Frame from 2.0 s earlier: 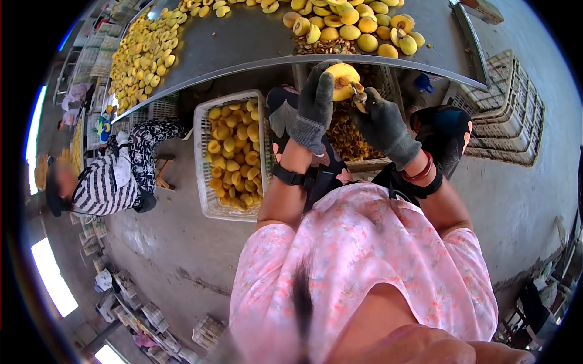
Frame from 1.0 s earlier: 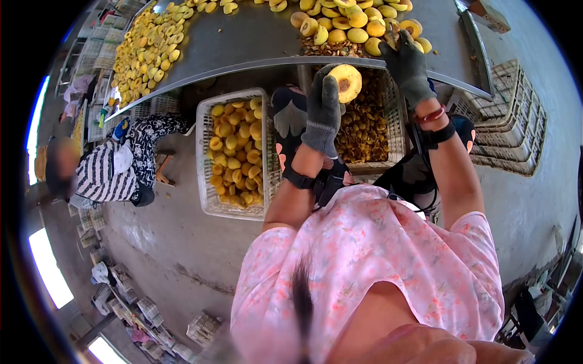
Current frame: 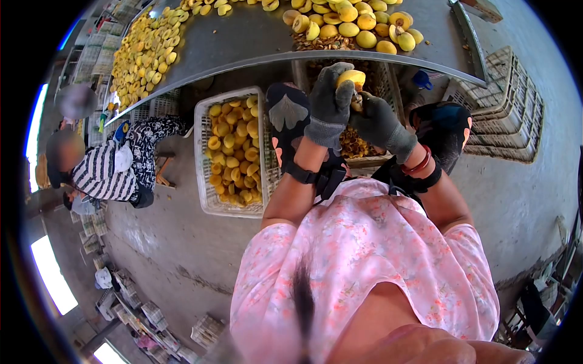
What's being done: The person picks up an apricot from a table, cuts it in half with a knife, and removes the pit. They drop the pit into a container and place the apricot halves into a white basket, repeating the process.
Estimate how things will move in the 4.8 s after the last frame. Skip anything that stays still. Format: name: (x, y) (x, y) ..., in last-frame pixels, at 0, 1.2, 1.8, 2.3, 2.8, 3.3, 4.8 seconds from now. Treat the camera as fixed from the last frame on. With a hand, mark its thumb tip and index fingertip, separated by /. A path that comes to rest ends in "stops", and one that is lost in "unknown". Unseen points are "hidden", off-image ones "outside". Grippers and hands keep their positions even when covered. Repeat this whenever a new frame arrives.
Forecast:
small pitting knife: (357, 101) (359, 117) (363, 112) (351, 89) (366, 93) (362, 99) (346, 121)
yellow apricot half: (302, 24) (302, 24) (294, 27) (319, 60) (348, 79) (351, 83) (327, 89)
left hand: (353, 81)/(349, 67) (239, 50)/(231, 44) (295, 30)/(284, 15) (322, 56)/(318, 48) (347, 84)/(343, 64) (358, 94)/(342, 67) (309, 78)/(325, 74)
right hand: (342, 112)/(342, 99) (357, 125)/(355, 120) (359, 121)/(365, 116) (346, 100)/(353, 93) (358, 106)/(358, 96) (354, 113)/(354, 99) (343, 135)/(345, 140)

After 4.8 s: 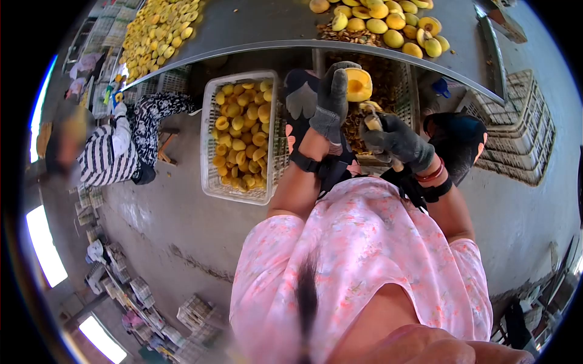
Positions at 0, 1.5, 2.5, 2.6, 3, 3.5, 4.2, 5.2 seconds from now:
small pitting knife: (373, 120) (406, 85) (410, 111) (408, 112) (407, 114) (398, 113) (393, 120) (390, 128)
yellow-green apricot half: (340, 22) (362, 29) (401, 98) (401, 98) (400, 97) (399, 97) (399, 102) (396, 109)
left hand: (339, 70)/(355, 68) (359, 37)/(359, 21) (404, 106)/(402, 80) (400, 105)/(398, 80) (378, 92)/(402, 81) (385, 89)/(399, 85) (391, 92)/(399, 90) (391, 96)/(399, 97)
right hand: (368, 134)/(369, 140) (396, 93)/(394, 94) (403, 124)/(413, 113) (401, 125)/(409, 112) (395, 122)/(401, 111) (389, 125)/(389, 112) (378, 133)/(378, 116) (381, 144)/(378, 140)

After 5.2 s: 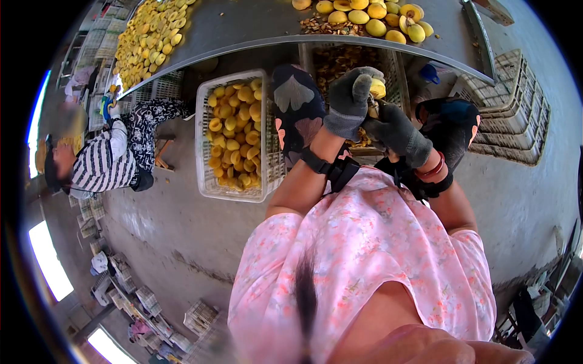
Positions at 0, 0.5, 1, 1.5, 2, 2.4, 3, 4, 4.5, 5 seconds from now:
small pitting knife: (373, 109) (372, 114) (364, 125) (361, 131) (361, 119) (371, 110) (379, 103) (382, 86) (400, 83) (381, 93)
yellow-green apricot half: (376, 88) (377, 95) (372, 109) (372, 114) (330, 88) hidden hidden hidden hidden hidden
yellow apricot half: (337, 18) (337, 18) (337, 18) (337, 18) (337, 18) (337, 18) (339, 15) (350, 35) (367, 75) (373, 76)
left hand: (367, 74)/(378, 77) (373, 80)/(381, 87) (373, 99)/(375, 99) (374, 106)/(374, 105) (296, 65)/(335, 72) (233, 86)/(223, 87) (350, 20)/(330, 14) (331, 20)/(360, 32) (371, 80)/(368, 61) (375, 78)/(370, 63)
right hand: (365, 125)/(362, 122) (368, 130)/(368, 133) (360, 139)/(362, 138) (357, 142)/(357, 139) (355, 137)/(351, 133) (363, 117)/(370, 117) (377, 119)/(379, 117) (375, 96)/(377, 93) (388, 91)/(387, 86) (372, 104)/(376, 98)

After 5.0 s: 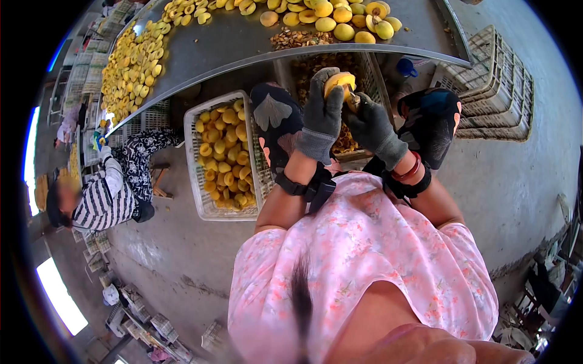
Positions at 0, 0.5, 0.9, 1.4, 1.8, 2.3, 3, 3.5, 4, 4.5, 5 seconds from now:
small pitting knife: (352, 100) (349, 101) (344, 114) (345, 111) (345, 104) (350, 95) (347, 87) (350, 111) (351, 107) (352, 99) (350, 85)
yellow apricot half: (308, 16) (308, 16) (308, 16) (308, 16) (307, 15) (306, 17) (340, 70) (354, 84) hidden hidden hidden
left hand: (341, 88)/(335, 72) (342, 89)/(332, 72) (333, 91)/(338, 78) (222, 81)/(206, 81) (310, 13)/(293, 10) (312, 17)/(298, 12) (321, 61)/(339, 58) (337, 66)/(356, 72) (215, 117)/(208, 124) (301, 22)/(288, 12) (281, 16)/(292, 13)
right hand: (345, 112)/(348, 105) (340, 116)/(334, 102) (339, 130)/(334, 129) (343, 119)/(348, 117) (344, 113)/(345, 108) (347, 107)/(350, 102) (341, 100)/(345, 86) (344, 126)/(343, 125) (346, 113)/(351, 105) (350, 108)/(348, 97) (347, 96)/(353, 91)

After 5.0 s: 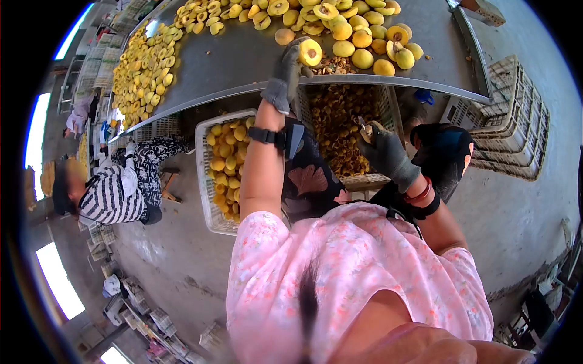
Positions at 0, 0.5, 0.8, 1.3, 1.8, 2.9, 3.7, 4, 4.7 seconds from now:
small pitting knife: (365, 130) (368, 139) (370, 148) (366, 156) (363, 164) (350, 181) (359, 150) (378, 144) (372, 142)
yellow apricot half: (310, 52) (355, 150) (362, 163) (359, 172) (356, 176) (340, 175) hidden hidden hidden
yellow-green apricot half: (343, 48) (343, 48) (343, 48) (343, 48) (343, 48) (343, 48) (343, 48) (346, 45) (373, 67)
left hand: (296, 46)/(308, 41) (333, 124)/(357, 111) (348, 144)/(362, 122) (354, 158)/(358, 128) (355, 164)/(356, 130) (334, 155)/(353, 146) (308, 72)/(296, 64) (351, 52)/(344, 36) (367, 63)/(358, 45)
right hand: (361, 143)/(367, 137) (359, 151)/(363, 140) (360, 161)/(365, 149) (357, 168)/(357, 153) (351, 174)/(356, 161) (342, 197)/(344, 193) (355, 161)/(359, 151) (371, 151)/(377, 138) (365, 152)/(372, 144)

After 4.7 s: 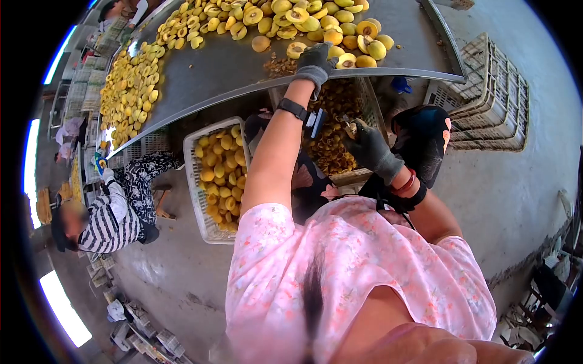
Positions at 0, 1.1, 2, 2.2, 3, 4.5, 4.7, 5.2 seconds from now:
small pitting knife: (350, 128) (355, 125) (345, 134) (346, 133) (343, 136) (339, 156) (339, 150) (359, 142)
yellow-green apricot half: (345, 61) (339, 114) (332, 123) (332, 122) (332, 126) hidden hidden hidden
left hand: (339, 58)/(329, 43) (336, 112)/(334, 99) (335, 129)/(328, 111) (335, 129)/(328, 110) (333, 131)/(325, 112) (244, 210)/(238, 213) (223, 169)/(217, 169) (306, 50)/(285, 46)
right hand: (345, 139)/(351, 131) (347, 138)/(353, 125) (337, 148)/(339, 135) (337, 144)/(340, 132) (336, 150)/(338, 136) (335, 166)/(336, 168) (337, 162)/(340, 161) (357, 161)/(353, 157)

